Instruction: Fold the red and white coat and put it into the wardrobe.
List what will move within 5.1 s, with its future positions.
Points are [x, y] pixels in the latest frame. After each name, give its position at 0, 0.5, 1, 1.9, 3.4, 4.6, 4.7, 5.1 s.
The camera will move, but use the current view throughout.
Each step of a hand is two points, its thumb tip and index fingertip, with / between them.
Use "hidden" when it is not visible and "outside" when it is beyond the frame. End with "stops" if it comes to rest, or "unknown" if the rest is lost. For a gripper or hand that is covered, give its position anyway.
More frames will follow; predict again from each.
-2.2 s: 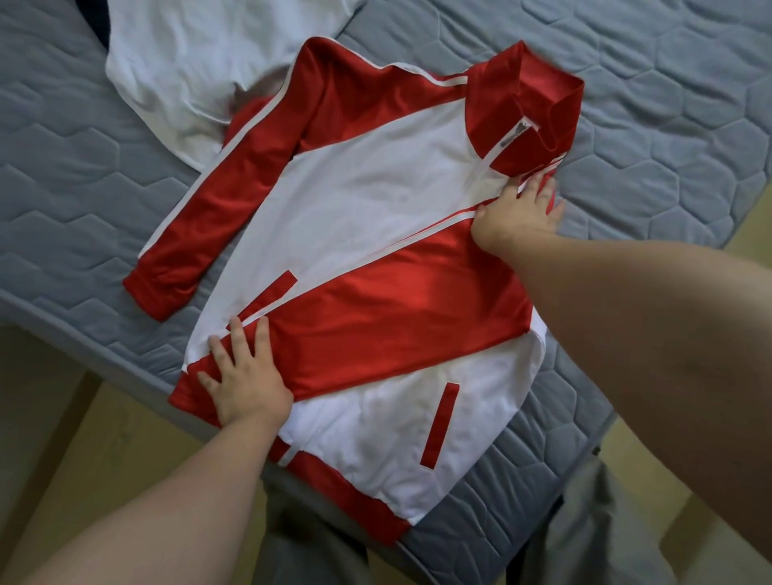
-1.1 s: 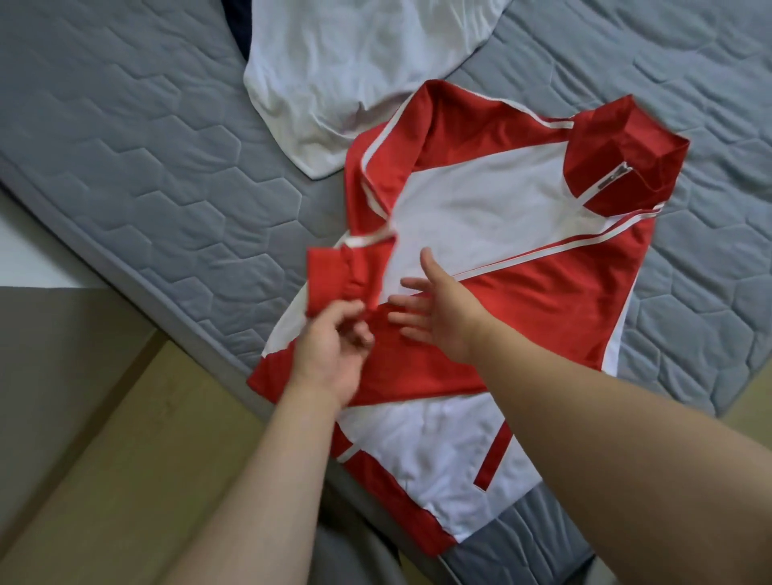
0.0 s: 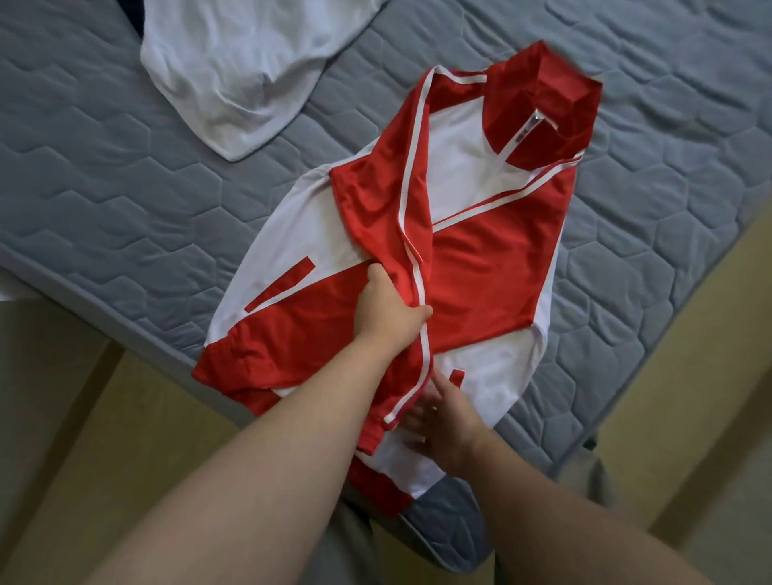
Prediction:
red and white jacket: [410, 271] [408, 272] [412, 275] [435, 281] [377, 307] [405, 304] stops
left hand: [429, 307]/[388, 280] [375, 300]/[370, 317] [363, 317]/[359, 320] [483, 81]/[448, 78] [267, 341]/[284, 324] [388, 177]/[388, 180] [384, 184]/[388, 182] [361, 175]/[364, 175]
right hand: [422, 371]/[406, 404] [429, 403]/[413, 415] [423, 426]/[431, 424] [574, 153]/[579, 188] [379, 415]/[383, 404] [487, 260]/[495, 272] [476, 273]/[490, 271] [508, 297]/[510, 281]

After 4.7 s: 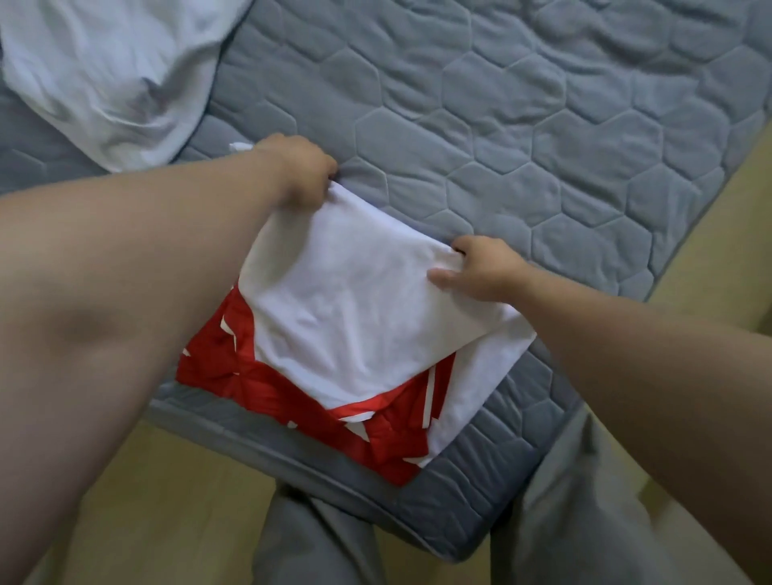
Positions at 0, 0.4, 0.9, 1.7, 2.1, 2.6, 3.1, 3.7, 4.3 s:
red and white jacket: [359, 311] [359, 312] [384, 185] [377, 279] [379, 283] [349, 227] [356, 251] [366, 250] [413, 281]
left hand: [315, 183]/[321, 178] [285, 179]/[292, 176] [232, 38]/[220, 20] [226, 331]/[230, 303] [251, 239]/[278, 203] [138, 239]/[170, 212] [239, 319]/[249, 309] [370, 260]/[364, 239] [457, 289]/[471, 281]
right hand: [431, 269]/[448, 263] [470, 289]/[473, 267] [556, 83]/[544, 72] [481, 348]/[479, 327] [496, 263]/[480, 220] [507, 184]/[495, 177] [516, 248]/[489, 215] [483, 211]/[511, 206] [454, 290]/[444, 266]

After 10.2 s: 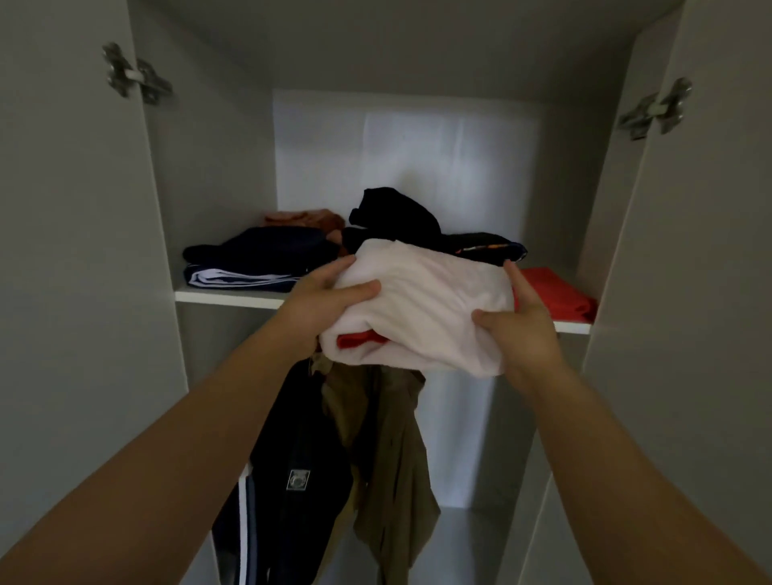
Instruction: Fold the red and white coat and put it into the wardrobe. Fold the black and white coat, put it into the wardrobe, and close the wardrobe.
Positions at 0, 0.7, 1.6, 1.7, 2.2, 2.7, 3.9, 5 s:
red and white jacket: [420, 308] [392, 262] [375, 245] [375, 245] hidden hidden hidden hidden
left hand: [381, 283]/[365, 256] [377, 276]/[380, 253] [439, 249]/[435, 263] [472, 269]/[464, 284] outside unknown
right hand: [475, 316]/[506, 260] [425, 282]/[420, 287] [466, 253]/[464, 272] [499, 273]/[496, 299] unknown

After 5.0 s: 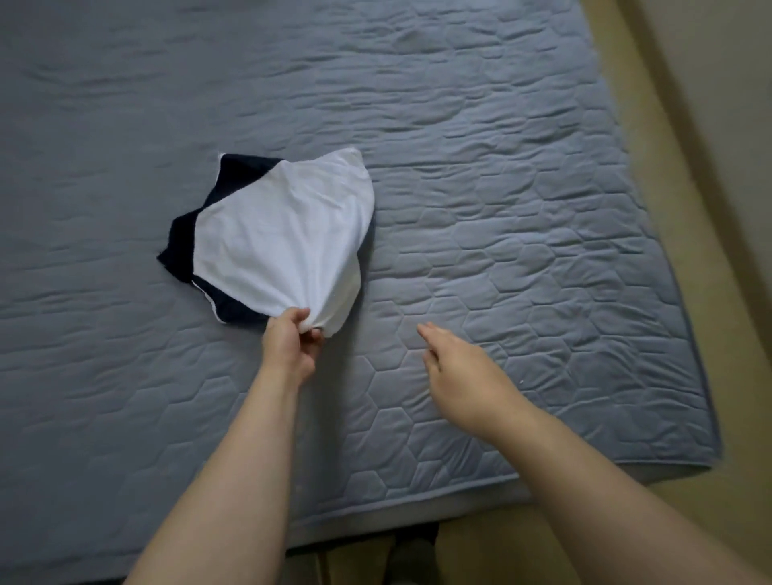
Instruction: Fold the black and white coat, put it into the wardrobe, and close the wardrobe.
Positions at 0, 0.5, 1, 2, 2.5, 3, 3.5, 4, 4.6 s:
black and white jacket: [280, 239] [412, 516] hidden hidden hidden hidden hidden hidden outside
right hand: [427, 350]/[420, 321] [734, 491]/[631, 254] unknown

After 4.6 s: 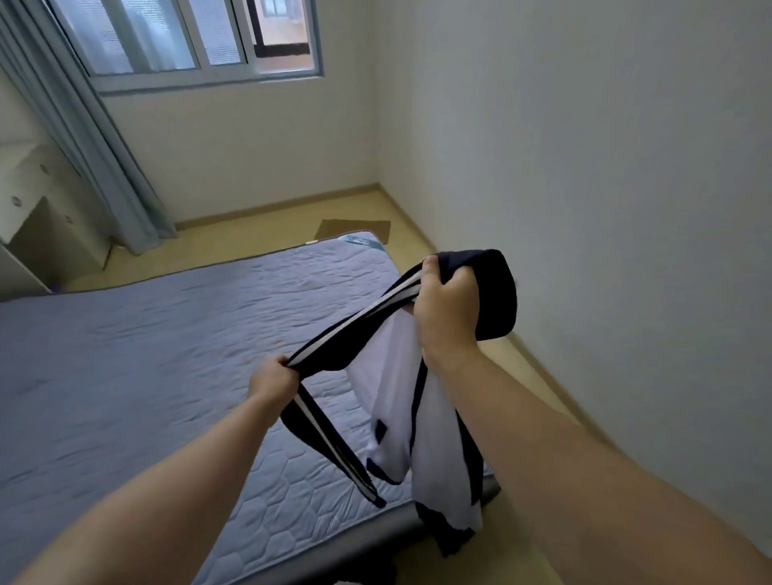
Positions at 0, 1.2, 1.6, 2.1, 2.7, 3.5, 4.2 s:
black and white jacket: [410, 386] [353, 254] [342, 317] [352, 345] [343, 326] [339, 239] [338, 316]
left hand: [291, 372]/[299, 376] [323, 204]/[335, 221] [340, 255]/[328, 241] [337, 256]/[344, 254] [298, 244]/[302, 239] [259, 160]/[271, 155] [273, 356]/[276, 355]
right hand: [431, 251]/[425, 268] [347, 189]/[344, 217] [374, 248]/[367, 233] [346, 315]/[336, 261] [361, 299]/[370, 301] [410, 157]/[407, 164] [406, 351]/[395, 343]

